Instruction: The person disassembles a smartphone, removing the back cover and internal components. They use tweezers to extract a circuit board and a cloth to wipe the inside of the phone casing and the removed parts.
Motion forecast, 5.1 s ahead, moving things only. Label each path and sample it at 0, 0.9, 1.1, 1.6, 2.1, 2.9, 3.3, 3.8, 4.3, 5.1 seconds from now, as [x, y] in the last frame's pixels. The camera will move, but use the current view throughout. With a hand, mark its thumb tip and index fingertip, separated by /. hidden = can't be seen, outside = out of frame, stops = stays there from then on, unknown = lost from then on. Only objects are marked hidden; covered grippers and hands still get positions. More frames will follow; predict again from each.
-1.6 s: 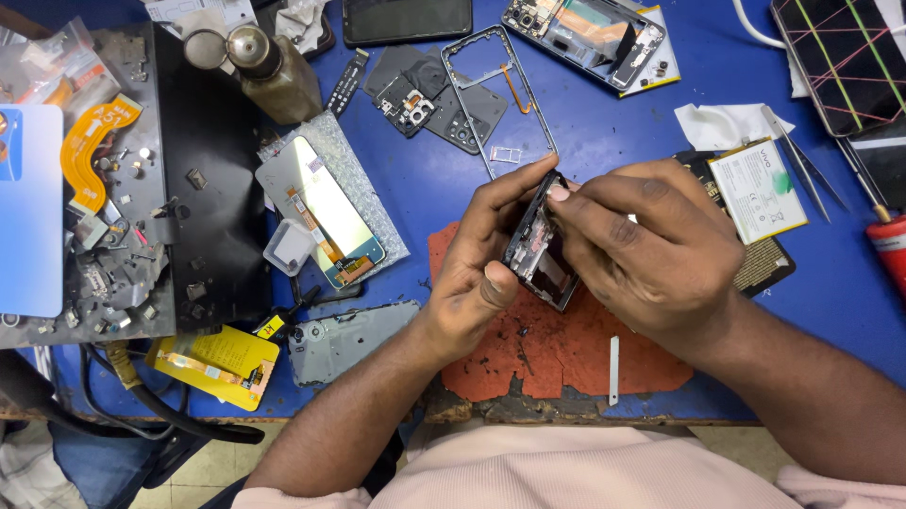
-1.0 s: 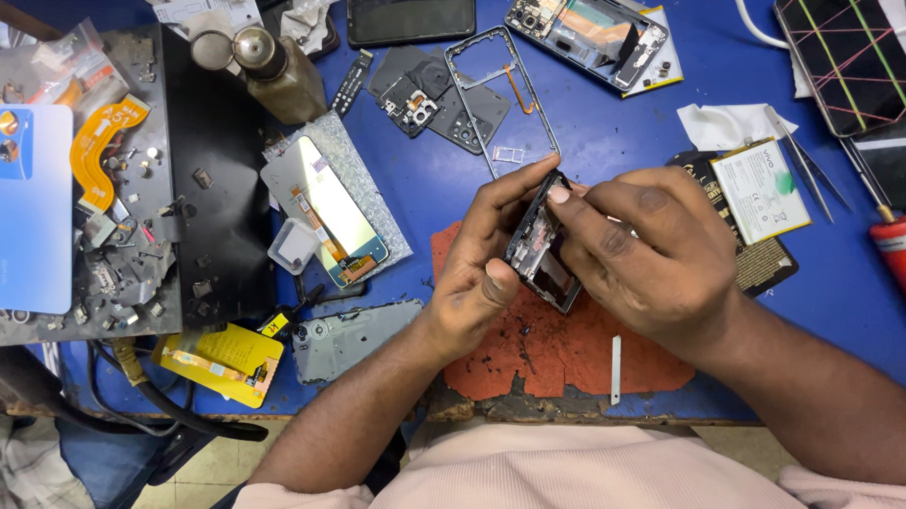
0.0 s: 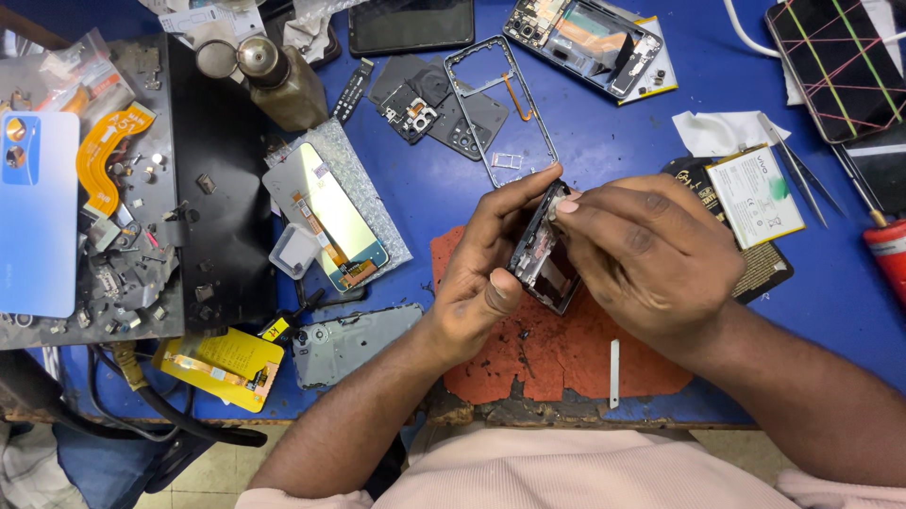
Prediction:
black phone chassis with silver interior: [544, 249] [540, 249] [538, 248] [537, 253] [504, 264] [516, 255] [514, 260] [531, 301] [546, 298] [548, 291]
small white wiping cloth: [563, 206] [623, 222] [620, 228] [615, 214] [541, 239] [559, 245] [574, 272] hidden hidden hidden
metal tweezers: [798, 168] [798, 168] [798, 168] [798, 168] [798, 168] [798, 168] [798, 168] [781, 230] [659, 279] [662, 290]
left hand: [499, 284]/[543, 181] [495, 286]/[536, 181] [495, 286]/[539, 179] [476, 264]/[535, 169] [512, 216]/[511, 182] [538, 217]/[535, 198] [547, 254]/[558, 225] [563, 277]/[572, 247] [571, 271]/[577, 243] [569, 273]/[574, 242]
right hand: [564, 213]/[571, 201] [560, 221]/[557, 200] [559, 224]/[549, 205] [554, 219]/[543, 190] [585, 258]/[523, 208] [638, 369]/[651, 356] [817, 180]/[841, 176] [788, 242]/[803, 229] [637, 273]/[681, 243] [622, 277]/[661, 247]

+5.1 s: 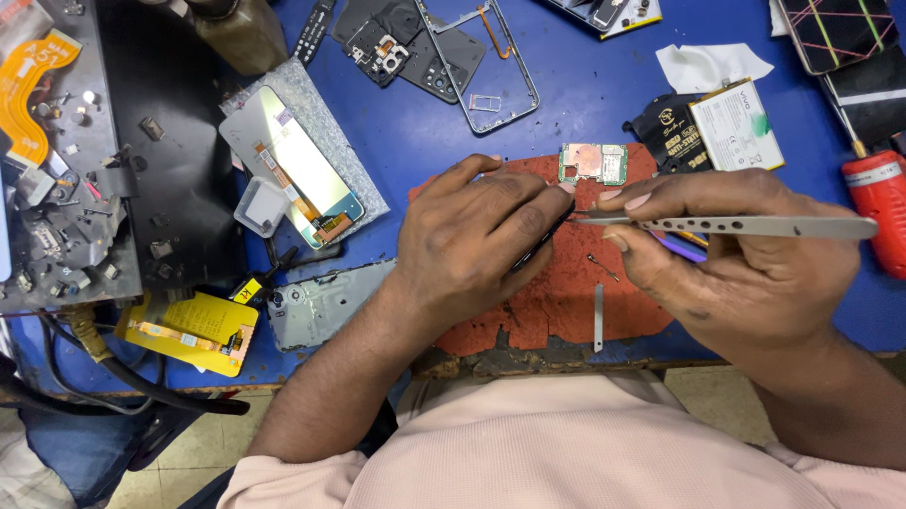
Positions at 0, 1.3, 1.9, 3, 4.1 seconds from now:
black phone chassis with silver interior: [535, 249] [487, 219] [512, 254] [520, 236] [524, 238]
small white wiping cloth: hidden [540, 213] [554, 246] [564, 218] [565, 218]
metal tweezers: [725, 225] [685, 287] [577, 277] hidden [704, 219]
left hand: [557, 229]/[565, 194] [523, 180]/[530, 149] [538, 192]/[561, 175] [555, 231]/[565, 193] [569, 244]/[575, 196]
right hand: [617, 230]/[661, 195] [606, 238]/[635, 239] [561, 240]/[558, 239] [654, 214]/[723, 176] [651, 204]/[711, 176]

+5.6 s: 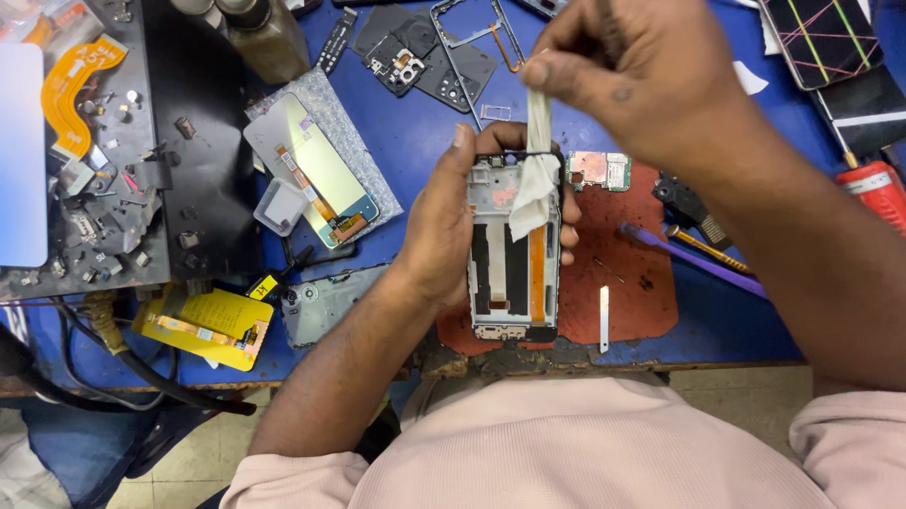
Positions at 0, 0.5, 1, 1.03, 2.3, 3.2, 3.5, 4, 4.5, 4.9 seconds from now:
black phone chassis with silver interior: [514, 246] [511, 230] [512, 228] [510, 228] [516, 239] [515, 238] [515, 222] [536, 183] [556, 208] [547, 231]
small white wiping cloth: [535, 170] [533, 136] [529, 151] [528, 149] [530, 165] [680, 28] [716, 77] [697, 128] [616, 185] [594, 184]
metal tweezers: [609, 31] [551, 270] [544, 289] [549, 289] hidden hidden hidden hidden [789, 254] [637, 314]
left hand: [460, 125]/[545, 148] [455, 132]/[527, 136] [454, 132]/[533, 135] [452, 131]/[532, 133] [544, 219]/[545, 146] [451, 129]/[547, 145] [448, 121]/[538, 117] [482, 211]/[542, 123] [511, 238]/[576, 151] [528, 250]/[572, 137]
right hand: [529, 67]/[539, 64] [523, 213]/[537, 188] [526, 238]/[531, 211] [528, 235]/[534, 208] [605, 153]/[585, 135] [769, 19]/[768, 23] [748, 74]/[752, 73] [725, 133]/[730, 130] [630, 207]/[642, 190] [565, 246]/[572, 211]

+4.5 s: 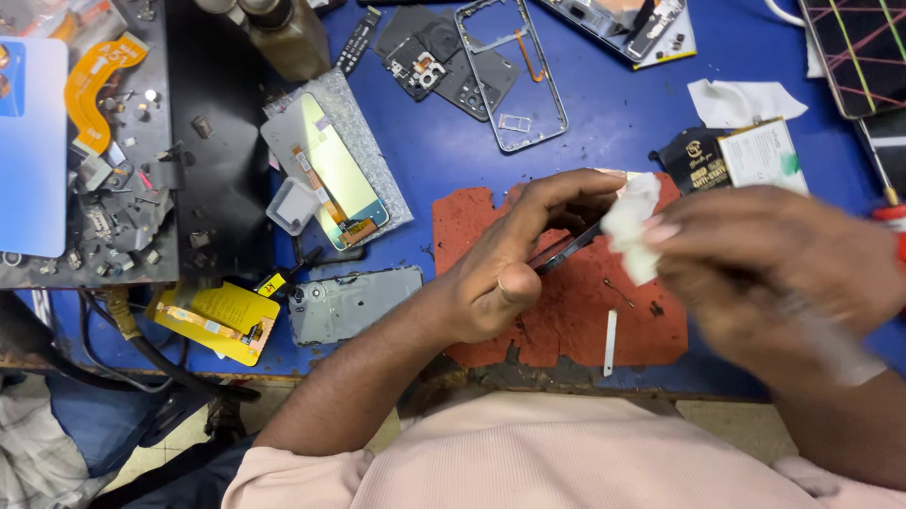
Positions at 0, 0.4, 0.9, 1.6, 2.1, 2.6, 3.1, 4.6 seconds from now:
black phone chassis with silver interior: [566, 249] [555, 274] [555, 260] [541, 245] [540, 245] [536, 243] [533, 242] [509, 206]
small white wiping cloth: [633, 226] [609, 226] [611, 205] [697, 163] [700, 162] [699, 167] [687, 179] [617, 215]
metal tweezers: [814, 322] [643, 369] [661, 316] hidden hidden hidden hidden hidden
left hand: [515, 284]/[594, 184] [531, 300]/[590, 170] [503, 286]/[579, 163] [448, 160]/[565, 140] [453, 150]/[563, 149] [450, 148]/[561, 150] [455, 143]/[558, 144] [439, 117]/[535, 121]
right hand: [646, 250]/[660, 235] [573, 286]/[583, 255] [606, 245]/[598, 226] [719, 156]/[725, 147] [718, 158]/[721, 152] [711, 169]/[721, 150] [702, 179]/[718, 160] [653, 214]/[666, 195]

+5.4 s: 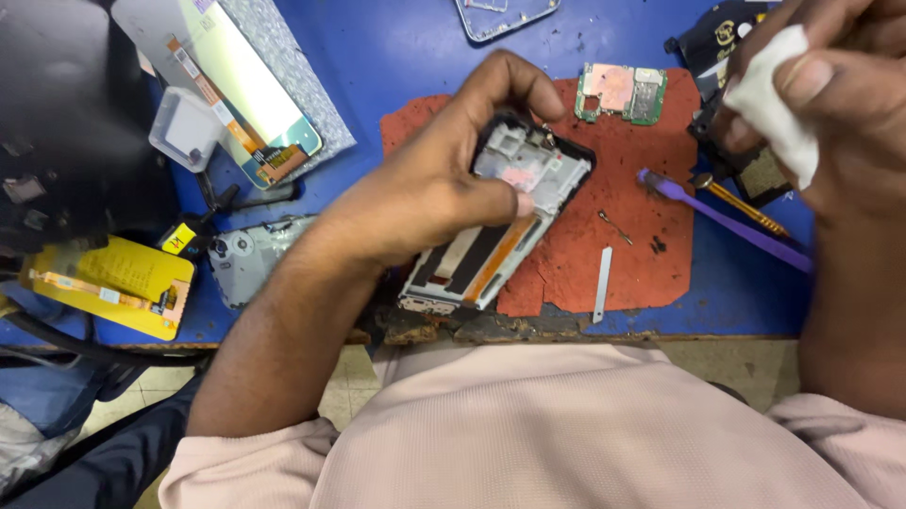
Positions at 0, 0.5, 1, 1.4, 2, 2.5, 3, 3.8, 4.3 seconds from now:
black phone chassis with silver interior: [493, 219] [434, 149] [416, 194] [319, 238] [273, 271] [274, 272] [250, 288] [432, 220] [515, 217]
small white wiping cloth: [776, 106] [689, 226] [595, 310] [621, 281] [579, 212] [542, 152] [582, 186] [555, 185] [789, 199]
thin flat metal blade: [602, 284] [602, 284] [602, 284] [576, 271] [382, 232] hidden hidden hidden [712, 226]
left hand: [518, 205]/[550, 115] [435, 131]/[417, 94] [420, 184]/[400, 136] [334, 235]/[274, 161] [284, 281]/[205, 203] [288, 264]/[224, 196] [259, 279]/[190, 211] [439, 225]/[430, 148] [509, 224]/[528, 150]
right hand: [811, 74]/[794, 96] [632, 287]/[622, 255] [580, 328]/[591, 295] [621, 298]/[623, 271] [420, 191]/[409, 187] [579, 177]/[545, 166] [605, 204]/[561, 196] [614, 217]/[568, 201] [784, 210]/[778, 188]

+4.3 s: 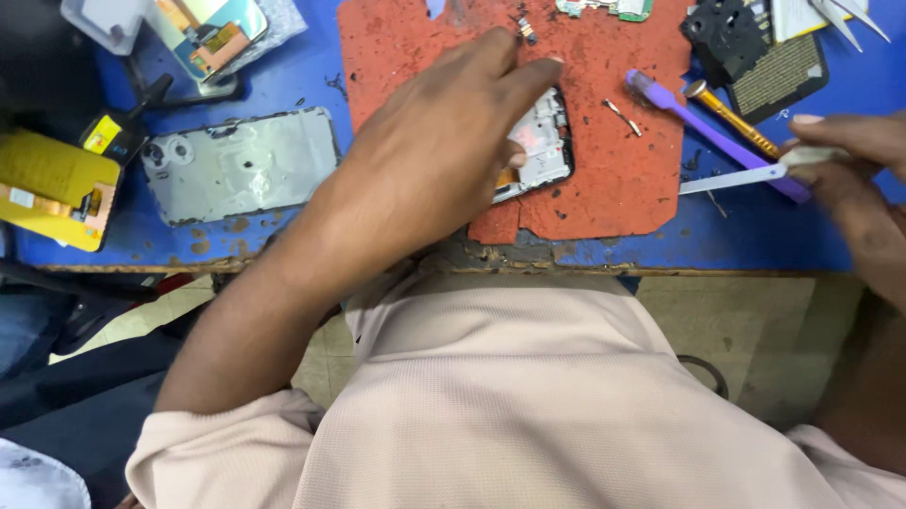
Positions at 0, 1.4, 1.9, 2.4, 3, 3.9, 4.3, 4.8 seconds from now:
black phone chassis with silver interior: [521, 153] [466, 148] [468, 154] [469, 150] [458, 153] stops
small white wiping cloth: [814, 156] [516, 151] [522, 154] [600, 96] [589, 125] [505, 150] [511, 155] [501, 130]
thin flat metal blade: [733, 180] [707, 190] [707, 190] [707, 190] hidden hidden hidden hidden
left hand: [515, 160]/[551, 69] [502, 193]/[493, 167] [501, 193]/[491, 179] [487, 202]/[483, 172] [480, 196]/[488, 157] [479, 201]/[477, 169] stops
right hand: [805, 167]/[805, 142] [528, 140]/[506, 111] [548, 172]/[529, 150] [628, 78]/[602, 74] [607, 118]/[600, 100] [535, 169]/[505, 141] [534, 166]/[513, 140] [530, 140]/[508, 116]

